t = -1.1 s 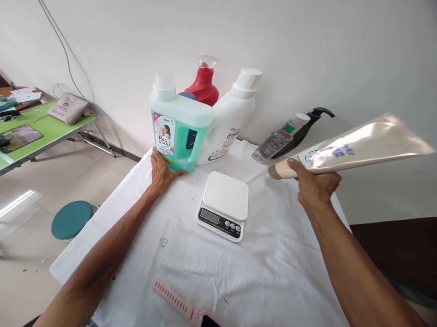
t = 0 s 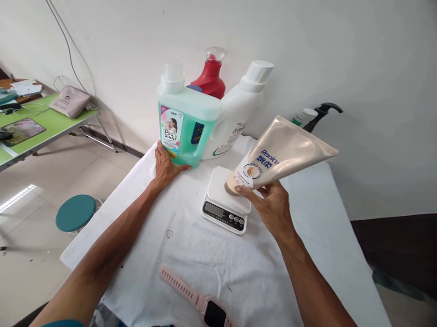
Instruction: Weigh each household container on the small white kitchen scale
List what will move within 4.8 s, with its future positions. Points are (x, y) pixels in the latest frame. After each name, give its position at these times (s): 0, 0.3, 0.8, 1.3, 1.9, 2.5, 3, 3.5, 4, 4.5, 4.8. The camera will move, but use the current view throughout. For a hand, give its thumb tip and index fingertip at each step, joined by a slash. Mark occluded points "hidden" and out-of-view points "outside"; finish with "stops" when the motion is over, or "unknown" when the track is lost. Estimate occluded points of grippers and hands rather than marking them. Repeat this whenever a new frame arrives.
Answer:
gold conditioner tube: (277, 156) (274, 158) (274, 158) (274, 158) (275, 157) (292, 118) (265, 101) (267, 98) stops
clear tea bottle with white cap: (304, 117) (304, 117) (304, 117) (304, 117) (304, 117) (304, 117) (304, 117) (304, 117) (288, 131) (293, 133) (298, 135)
right hand: (237, 184)/(247, 175) (291, 209)/(274, 210) (280, 207)/(268, 210) (274, 207)/(268, 211) (232, 178)/(243, 179) (250, 138)/(260, 137) (231, 125)/(237, 126) (232, 123)/(232, 128) (269, 134)/(299, 135) unknown

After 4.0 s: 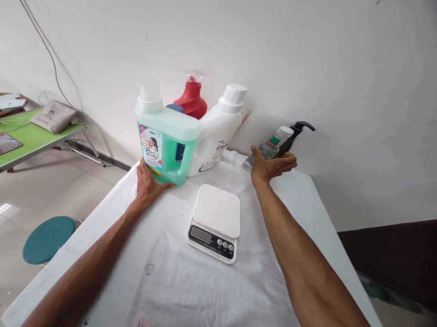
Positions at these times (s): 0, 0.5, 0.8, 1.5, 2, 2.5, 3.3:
clear tea bottle with white cap: (266, 151) (271, 155) (275, 157) (234, 188) (240, 186) stops

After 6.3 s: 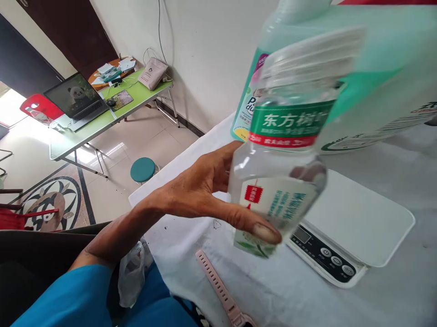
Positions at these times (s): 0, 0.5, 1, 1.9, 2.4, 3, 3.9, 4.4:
clear tea bottle with white cap: (283, 154) (235, 137) (248, 131) (253, 125) stops
dark olive pump bottle: hidden outside outside outside outside outside (403, 190) (260, 167)
left hand: (287, 244)/(297, 160) (252, 159)/(233, 133) (259, 153)/(242, 127) (276, 171)/(260, 133) (277, 173)/(284, 178) (298, 179)/(288, 173) (421, 242)/(376, 151) (276, 192)/(248, 147)

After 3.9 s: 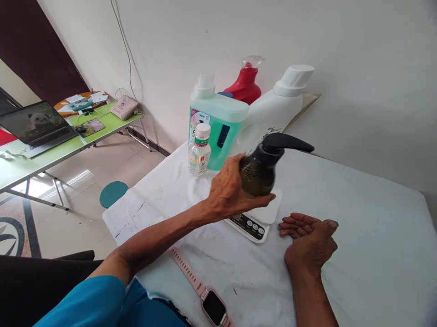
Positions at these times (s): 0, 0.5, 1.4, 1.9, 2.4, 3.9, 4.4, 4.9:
dark olive pump bottle: (258, 173) (205, 171) (208, 170) (207, 165) stops
white laundry jug: (272, 114) (272, 114) (272, 114) (269, 111) (272, 128) (316, 163) (312, 168) (309, 172)
left hand: (271, 197)/(247, 157) (217, 187)/(197, 159) (217, 187)/(192, 156) (220, 192)/(186, 157) (219, 189)/(189, 157) (218, 188)/(189, 157) (220, 188)/(191, 156) (222, 189)/(192, 155)
right hand: (334, 217)/(293, 217) (329, 216)/(290, 217) (320, 157)/(289, 165) (246, 108)/(235, 118) (267, 120)/(264, 135) (388, 160)/(385, 196) unknown

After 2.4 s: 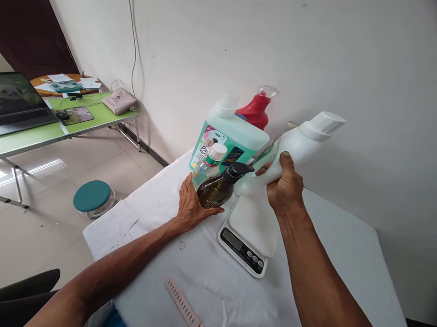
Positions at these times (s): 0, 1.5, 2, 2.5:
white laundry jug: (283, 159) (335, 209) (319, 207) (309, 206)
right hand: (282, 152)/(276, 165) (430, 231)/(407, 258) unknown

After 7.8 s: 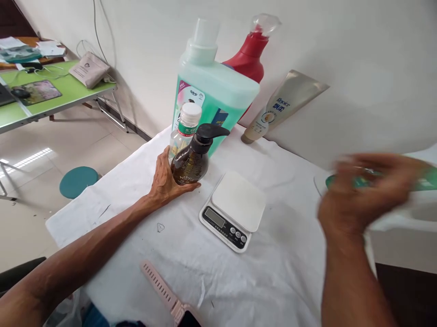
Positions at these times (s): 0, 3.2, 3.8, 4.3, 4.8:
green detergent jug: (210, 100) (210, 100) (210, 100) (210, 100) (339, 180)

